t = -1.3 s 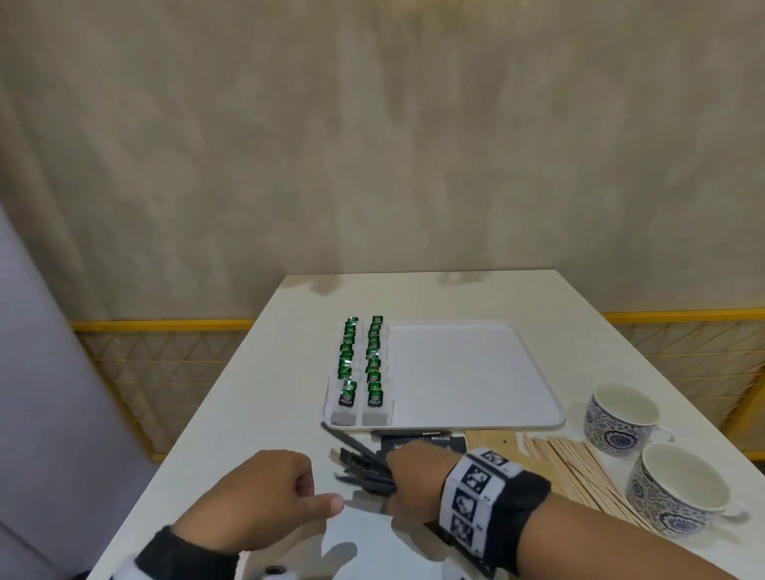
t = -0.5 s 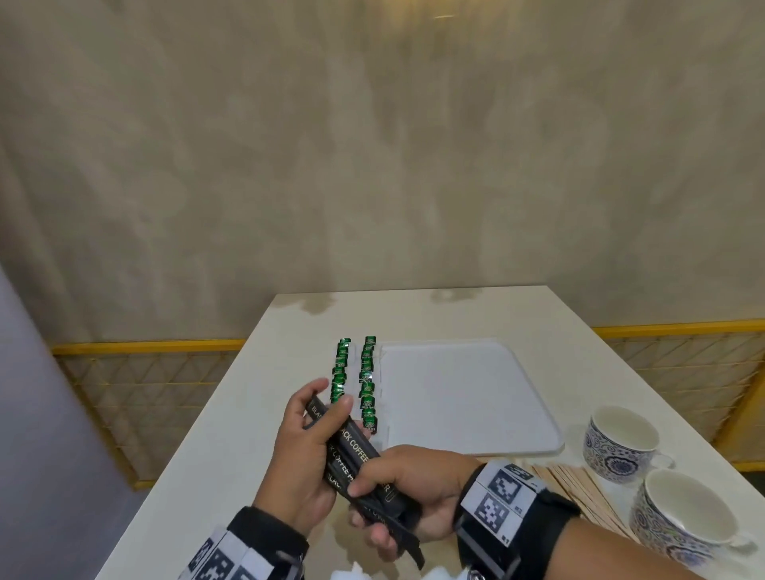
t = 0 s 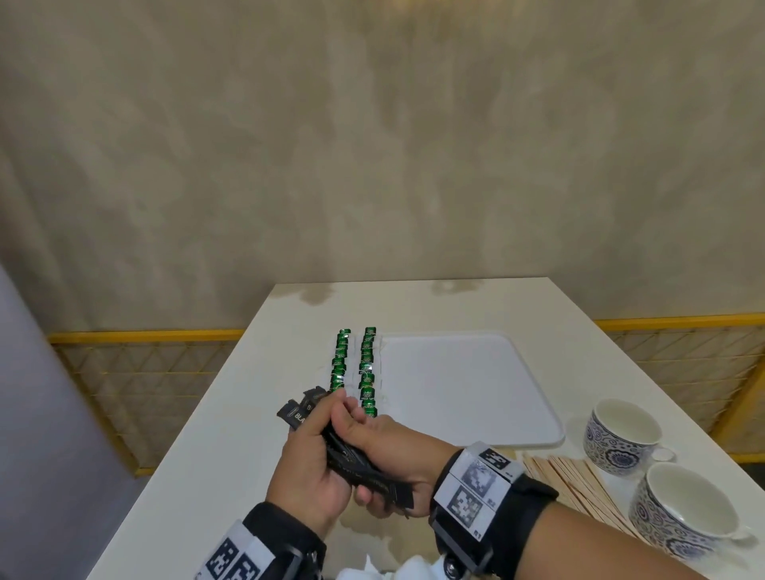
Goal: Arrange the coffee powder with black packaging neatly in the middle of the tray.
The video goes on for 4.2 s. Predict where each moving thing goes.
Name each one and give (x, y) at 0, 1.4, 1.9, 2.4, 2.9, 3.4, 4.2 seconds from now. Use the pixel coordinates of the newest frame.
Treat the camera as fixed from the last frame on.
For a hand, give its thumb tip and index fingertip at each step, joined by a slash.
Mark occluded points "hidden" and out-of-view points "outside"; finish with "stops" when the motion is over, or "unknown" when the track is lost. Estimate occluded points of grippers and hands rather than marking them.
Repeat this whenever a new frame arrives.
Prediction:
bunch of black coffee sachets: (344, 452) (308, 475) (348, 465) (315, 412) (312, 400) (326, 412) (323, 419)
small bunch of black coffee sachets: hidden (392, 445) (363, 438) hidden hidden hidden hidden
left hand: (353, 392)/(364, 401) (312, 401)/(306, 416) (377, 406)/(374, 396) (320, 360)/(316, 373) (325, 362)/(329, 370) (347, 375)/(353, 370) (339, 382)/(342, 379)
right hand: (325, 400)/(330, 451) (390, 459)/(402, 461) (358, 428)/(363, 441) (320, 467)/(332, 396) (331, 415)/(348, 373) (357, 392)/(358, 402) (384, 395)/(388, 401)

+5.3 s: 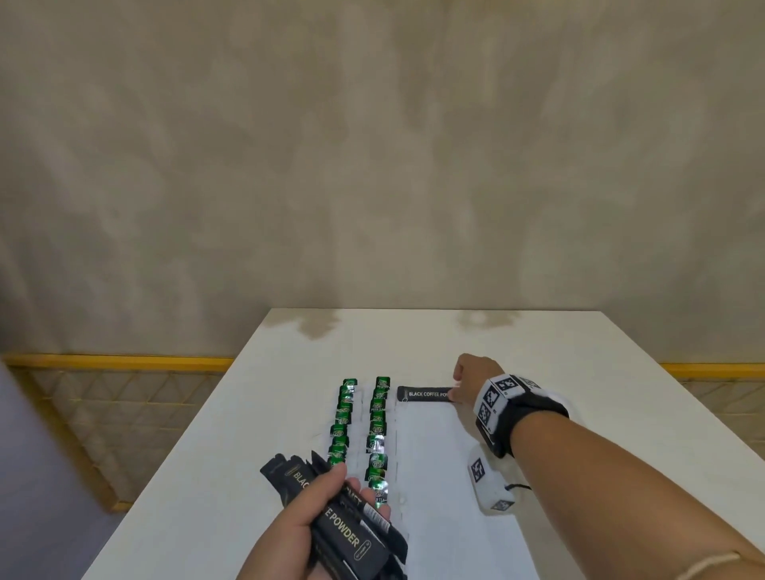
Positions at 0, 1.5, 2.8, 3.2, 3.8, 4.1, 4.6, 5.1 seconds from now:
bunch of black coffee sachets: (338, 520) (337, 518) (340, 529) (339, 540) (345, 540) (346, 541) stops
black coffee sachet: hidden (365, 459) (441, 412) (432, 401) (430, 404) stops
left hand: (356, 461)/(364, 504) (367, 469)/(374, 454) (351, 480)/(350, 477) (356, 497)/(348, 489) (357, 497)/(354, 488) (360, 502)/(356, 491) (359, 502)/(357, 489) (365, 505)/(360, 494)
right hand: (452, 390)/(458, 381) (386, 479)/(391, 462) (465, 406)/(463, 410) (455, 393)/(455, 391) (452, 406)/(452, 400) (454, 396)/(459, 402) (452, 409)/(447, 402) (449, 404)/(438, 398)

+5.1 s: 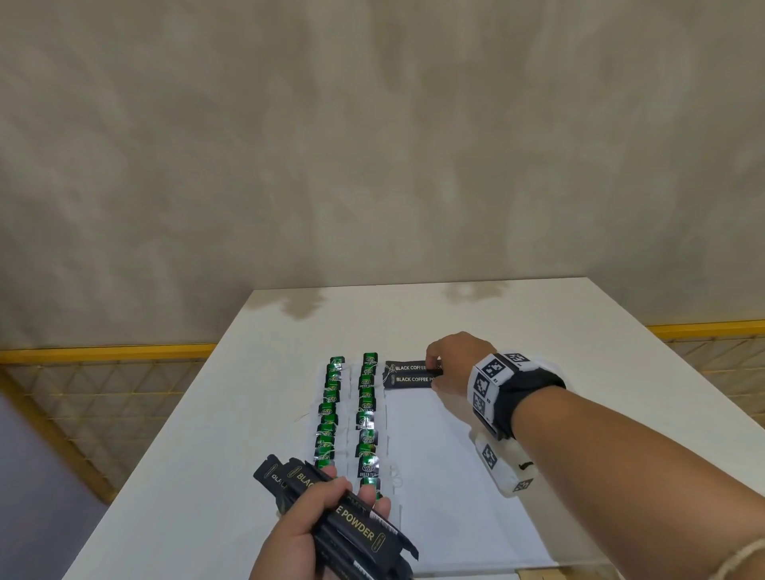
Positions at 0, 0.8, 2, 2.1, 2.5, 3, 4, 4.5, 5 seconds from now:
bunch of black coffee sachets: (341, 518) (340, 489) (338, 512) (335, 515) (346, 524) (345, 526) (359, 519) (349, 516) (334, 522)
black coffee sachet: hidden (366, 458) (426, 398) stops
black coffee sachet: hidden hidden hidden hidden hidden hidden (380, 500) (374, 479) (431, 424)
left hand: (354, 482)/(348, 471) (356, 453)/(360, 424) (356, 470)/(362, 471) (352, 469)/(356, 467) (360, 477)/(371, 476) (360, 480)/(369, 482) (371, 494)/(375, 487) (368, 476)/(360, 467) (351, 463)/(338, 459)
right hand: (438, 376)/(427, 371) (388, 483)/(382, 462) (444, 389)/(439, 391) (444, 389)/(440, 387) (435, 394)/(425, 403) (432, 392)/(423, 396) (439, 422)/(428, 398) (400, 414)/(404, 417) (452, 418)/(455, 428)

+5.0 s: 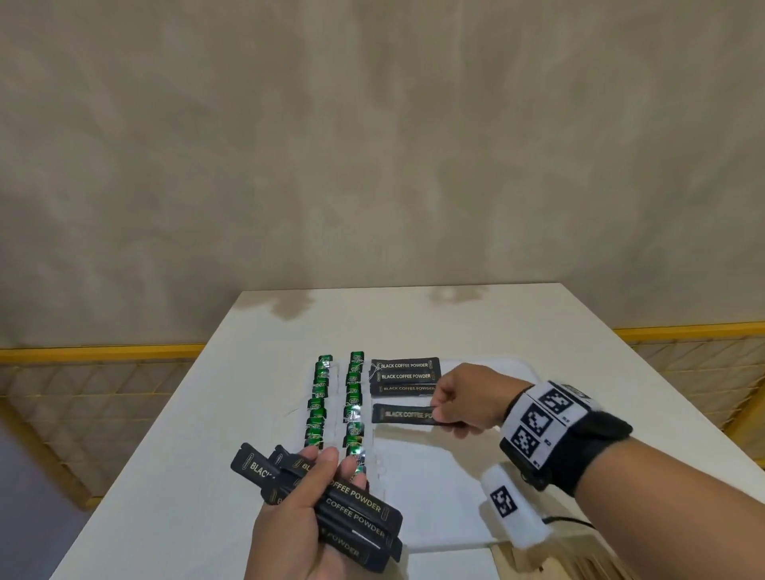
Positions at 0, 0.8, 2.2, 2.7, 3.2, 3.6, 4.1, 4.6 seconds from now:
bunch of black coffee sachets: (324, 502) (329, 509) (334, 512) (346, 506) (345, 512) (340, 514) (338, 515) (339, 522)
black coffee sachet: hidden hidden hidden (365, 491) (381, 469) (428, 439) (412, 429) (412, 421)
left hand: (340, 449)/(327, 446) (348, 455)/(335, 449) (353, 461)/(340, 454) (351, 465)/(359, 449) (356, 461)/(352, 457) (345, 459)/(343, 458) stops
right hand: (432, 410)/(435, 419) (428, 434)/(420, 418) (425, 424)/(426, 416) (395, 433)/(405, 443) (403, 477)/(398, 466) (451, 426)/(441, 423) (421, 450)/(420, 445) (424, 454)/(412, 427)

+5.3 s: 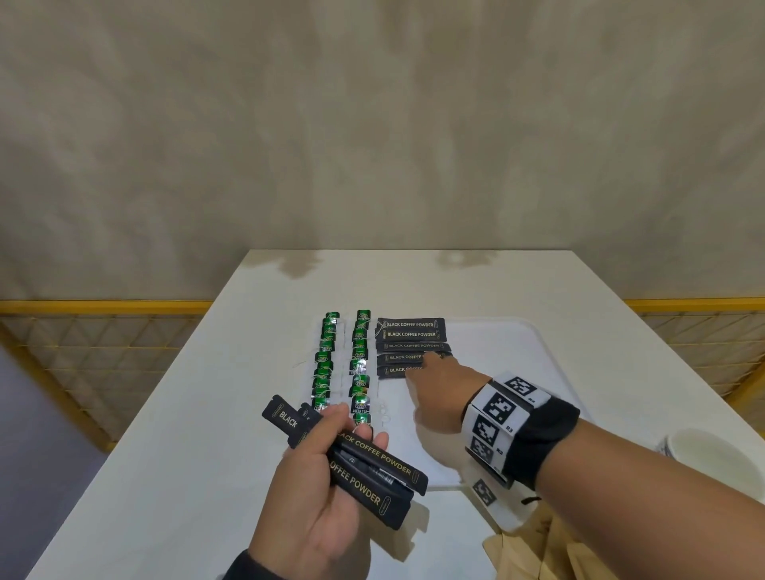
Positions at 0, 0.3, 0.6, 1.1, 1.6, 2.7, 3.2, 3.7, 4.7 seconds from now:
bunch of black coffee sachets: (348, 459) (355, 456) (354, 455) (349, 465) (340, 469) (343, 476) (343, 479) (348, 472) (332, 485)
black coffee sachet: hidden (380, 440) (387, 436) (399, 415) (426, 404) (416, 384) stops
black coffee sachet: hidden hidden hidden hidden hidden hidden hidden (374, 459) (426, 420)
left hand: (352, 405)/(354, 414) (357, 426)/(363, 395) (359, 418)/(357, 386) (360, 421)/(354, 404) (350, 427)/(348, 412) (351, 432)/(349, 414) (352, 435)/(350, 417) (364, 434)/(372, 418) (355, 444)/(337, 410)
right hand: (417, 406)/(414, 381) (370, 399)/(384, 408) (390, 451)/(386, 419) (402, 412)/(406, 414) (435, 389)/(428, 390) (420, 413)/(420, 393) (426, 414)/(421, 394) (362, 456)/(373, 441) (456, 400)/(445, 396)

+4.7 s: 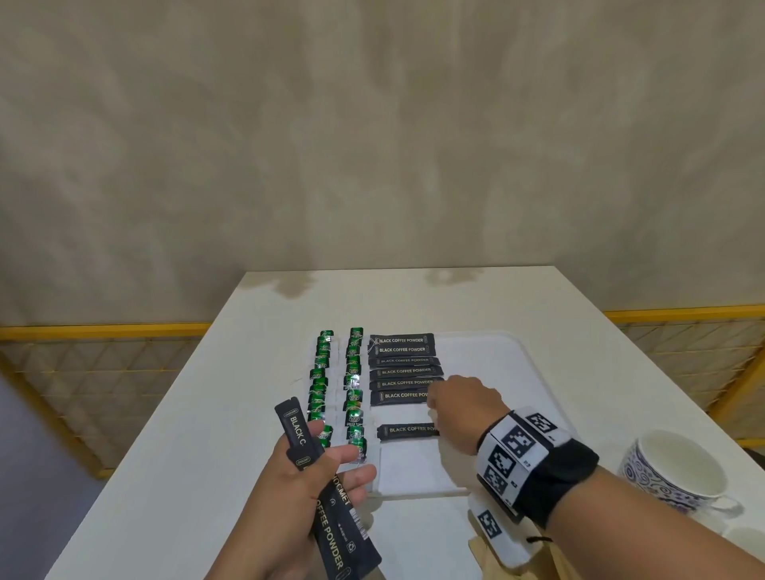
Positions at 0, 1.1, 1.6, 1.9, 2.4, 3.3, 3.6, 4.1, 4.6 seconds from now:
bunch of black coffee sachets: (327, 493) (332, 497) (346, 487) (336, 498) (339, 492) (322, 495) (323, 493) (324, 497) (322, 499)
black coffee sachet: (416, 431) (409, 411) stops
black coffee sachet: hidden hidden (381, 476) (379, 472) (365, 447) (433, 436) (429, 445) (420, 441) (423, 444)
left hand: (348, 453)/(332, 422) (352, 455)/(341, 426) (356, 441)/(355, 406) (353, 466)/(351, 420) (354, 452)/(354, 421) (335, 446)/(335, 436) (335, 443)/(333, 434) (338, 448)/(338, 437) (336, 450)/(337, 437)
right hand: (444, 411)/(434, 407) (416, 436)/(404, 418) (365, 484)/(373, 472) (376, 459)/(384, 471) (380, 457)/(384, 461) (439, 425)/(435, 426) (430, 420)/(422, 411) (426, 459)/(413, 446) (444, 444)/(444, 459)

